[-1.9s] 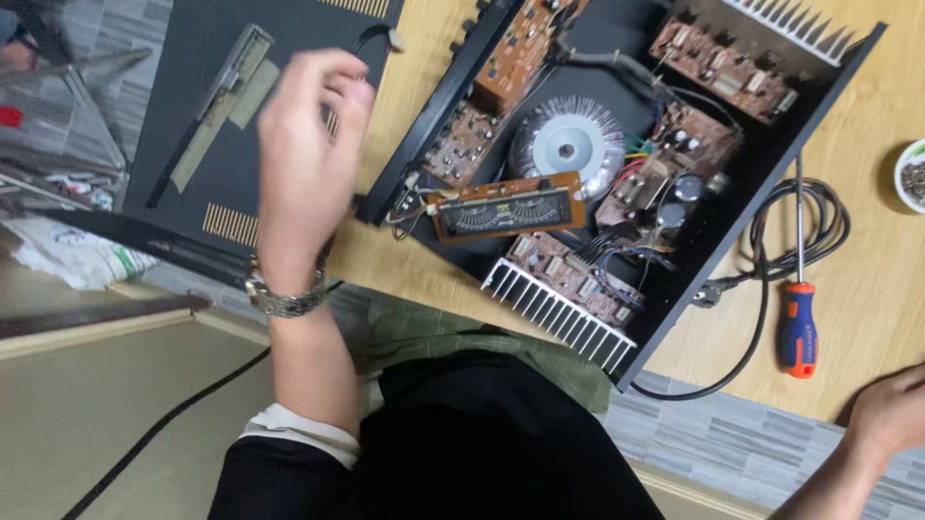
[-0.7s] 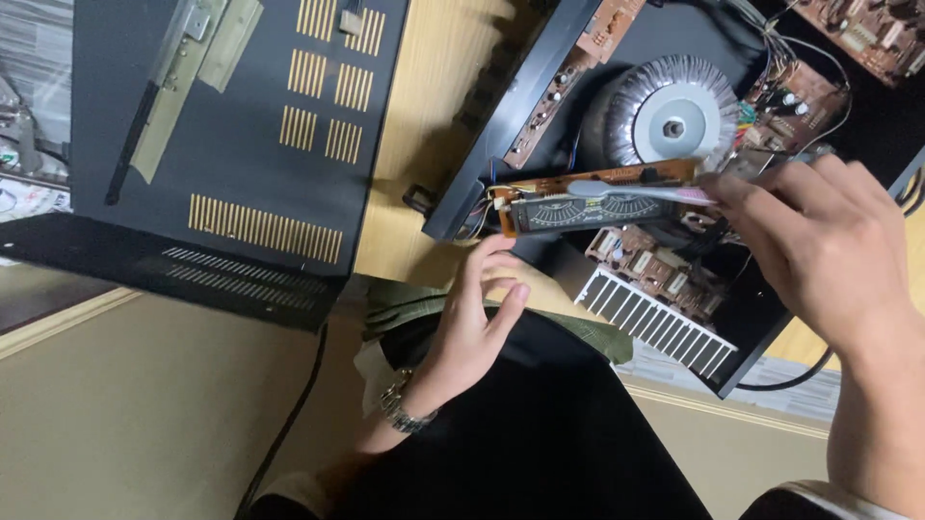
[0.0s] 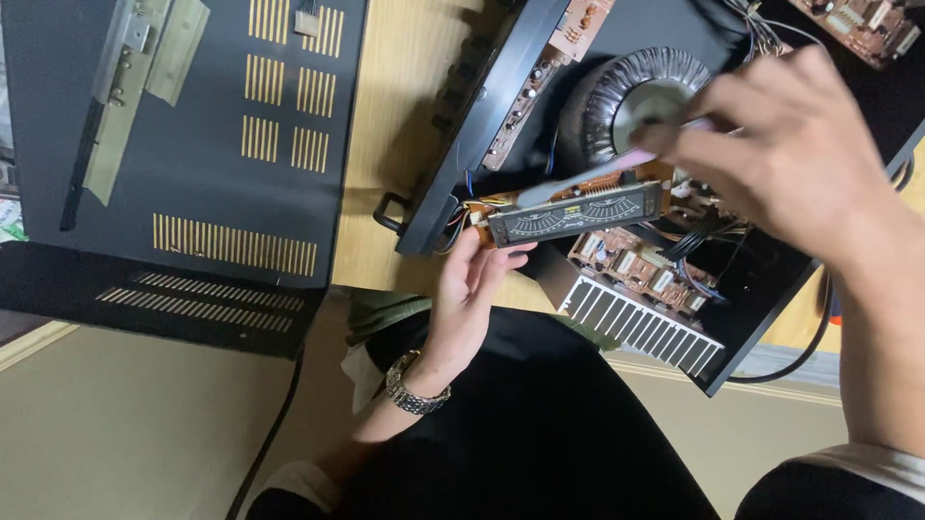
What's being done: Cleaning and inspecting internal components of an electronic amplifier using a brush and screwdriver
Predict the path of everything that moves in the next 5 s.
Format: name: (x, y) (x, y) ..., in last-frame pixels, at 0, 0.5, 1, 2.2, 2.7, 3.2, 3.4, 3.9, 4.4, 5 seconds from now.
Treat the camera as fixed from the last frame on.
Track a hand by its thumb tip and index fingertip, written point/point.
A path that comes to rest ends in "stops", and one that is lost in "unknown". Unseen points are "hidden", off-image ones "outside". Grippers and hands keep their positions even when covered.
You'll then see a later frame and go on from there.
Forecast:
pink and grey toothbrush: (629, 160) (644, 143) (664, 133) (765, 131) (788, 137) (798, 136) (752, 168) (733, 230) (710, 231) (717, 247)
left hand: (505, 253)/(514, 225) (504, 250)/(513, 222) (503, 254)/(512, 228) (517, 245)/(526, 222) (517, 243)/(526, 224) (514, 242)/(526, 222) (512, 239)/(525, 222) (502, 235)/(521, 207) (496, 228)/(515, 201) (501, 236)/(514, 202)
right hand: (670, 158)/(660, 135) (694, 135)/(692, 120) (707, 123)/(709, 118) (815, 132)/(810, 110) (846, 142)/(838, 128) (856, 147)/(844, 129) (806, 177)/(805, 158) (765, 278)/(754, 241) (727, 284)/(727, 240) (733, 297)/(738, 257)

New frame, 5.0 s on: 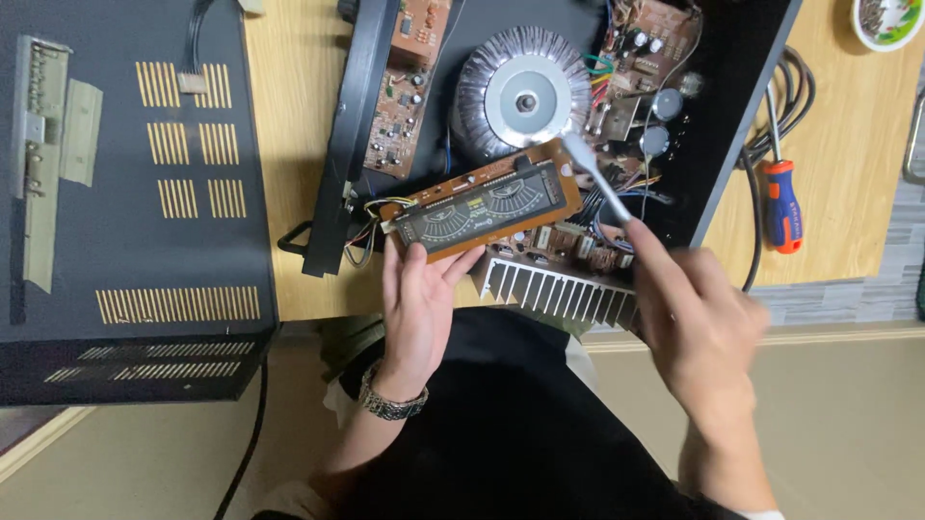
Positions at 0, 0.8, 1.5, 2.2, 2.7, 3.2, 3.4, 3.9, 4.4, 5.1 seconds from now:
brown circuit board with meter display: (481, 202) (496, 187) (500, 172) (506, 165) (503, 165) (503, 166) (502, 163) (508, 176) (505, 184) (494, 184)
pink and grey toothbrush: (624, 215) (670, 216) (660, 259) (512, 244) (567, 252) (560, 261) (598, 264) (526, 257) (559, 216) (603, 203)
left hand: (417, 245)/(424, 211) (423, 231)/(435, 192) (446, 223)/(475, 190) (411, 202)/(473, 174) (410, 205)/(463, 160) (414, 207)/(460, 163) (411, 199)/(455, 159) (416, 210)/(470, 184) (415, 210)/(464, 189) (407, 215)/(468, 185)
right hand: (652, 260)/(641, 222) (680, 261)/(693, 219) (671, 318)/(686, 278) (547, 290)/(523, 258) (590, 282)/(567, 246) (575, 300)/(552, 276) (626, 302)/(606, 268) (572, 267)/(544, 234) (610, 219)/(600, 205) (652, 211)/(643, 190)

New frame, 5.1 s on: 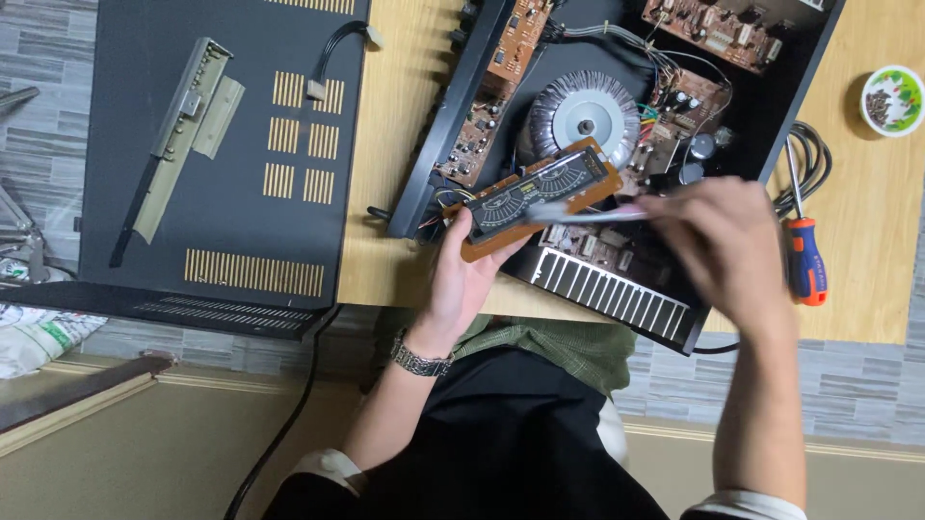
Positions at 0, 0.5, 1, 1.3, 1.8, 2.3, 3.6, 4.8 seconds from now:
brown circuit board with meter display: (532, 195) (528, 195) (532, 202) (531, 200) (537, 207) (530, 204) (531, 207) (534, 214)
pink and grey toothbrush: (614, 215) (643, 207) (623, 221) (656, 224) (632, 237) (713, 214) (646, 223) (712, 208)
left hand: (466, 212)/(512, 196) (461, 209)/(504, 195) (458, 212)/(495, 201) (459, 212)/(499, 201) (465, 221)/(504, 205) (459, 220)/(501, 206) (471, 221)/(490, 204) (487, 236)/(503, 214)
right hand: (652, 221)/(644, 204) (681, 214)/(672, 201) (666, 229)/(652, 211) (701, 234)/(696, 216) (676, 244)/(677, 232) (736, 252)/(738, 226) (664, 255)/(648, 228) (729, 251)/(737, 221)

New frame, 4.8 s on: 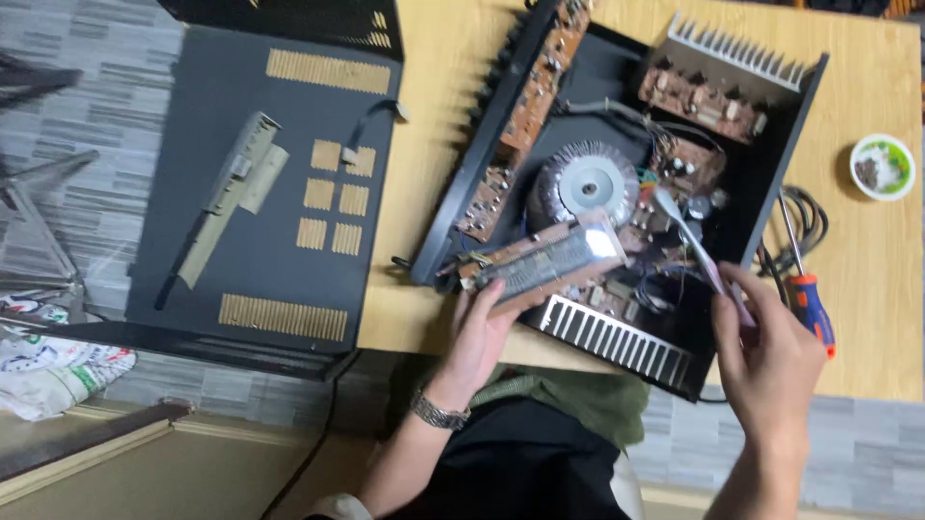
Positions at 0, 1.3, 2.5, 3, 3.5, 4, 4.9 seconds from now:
brown circuit board with meter display: (543, 264) (531, 252) (536, 246) stops
pink and grey toothbrush: (707, 261) (592, 249) (535, 279) (528, 280) (538, 300) (516, 290) (567, 301)
left hand: (500, 283)/(516, 264) (501, 283)/(501, 267) (502, 279)/(500, 267) (504, 278)/(497, 270) (509, 284)/(502, 277) (516, 283)/(513, 269) (511, 293)/(511, 262)
right hand: (725, 301)/(731, 274) (610, 274)/(594, 247) (555, 304)/(542, 285) (551, 305)/(533, 283) (566, 326)/(551, 306) (540, 312)/(528, 298) (595, 336)/(578, 304)

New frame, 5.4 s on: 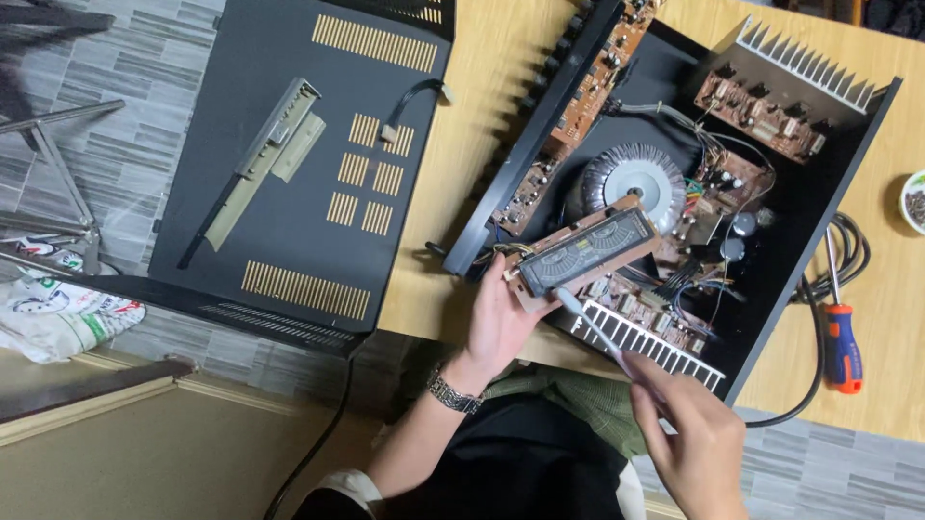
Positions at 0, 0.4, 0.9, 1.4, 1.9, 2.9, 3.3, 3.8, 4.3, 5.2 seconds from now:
pink and grey toothbrush: (617, 354) (591, 354) (560, 342) (576, 365) (558, 340) (552, 344) (561, 357) (567, 363) (566, 356) (581, 378)
left hand: (501, 256)/(553, 247) (507, 254)/(546, 243) (511, 257)/(549, 230) (513, 259)/(546, 226) (513, 260)/(547, 228) (509, 260)/(545, 228) (507, 259)/(545, 228) (516, 262)/(553, 229) (518, 268)/(554, 233) (537, 278)/(557, 232)
right hand: (639, 389)/(635, 357) (613, 388)/(605, 356) (582, 380)/(571, 339) (602, 408)/(590, 359) (578, 380)/(569, 335) (574, 391)/(563, 343) (585, 402)/(574, 355) (587, 416)/(580, 366) (586, 408)/(576, 356) (603, 424)/(592, 379)

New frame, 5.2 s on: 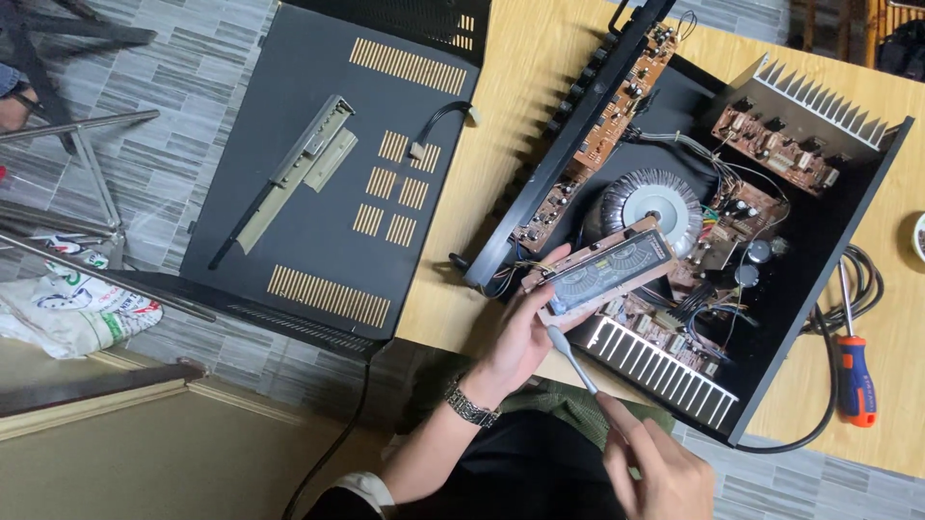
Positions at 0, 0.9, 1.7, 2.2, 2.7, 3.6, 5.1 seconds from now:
pink and grey toothbrush: (594, 390) (626, 382) (588, 391) (590, 390) (623, 378) (599, 392) (600, 391)
right hand: (616, 437)/(605, 391) (647, 435)/(639, 387) (615, 443)/(601, 392) (618, 442)/(601, 391) (646, 434)/(635, 387) (627, 437)/(611, 393) (628, 439)/(613, 392)

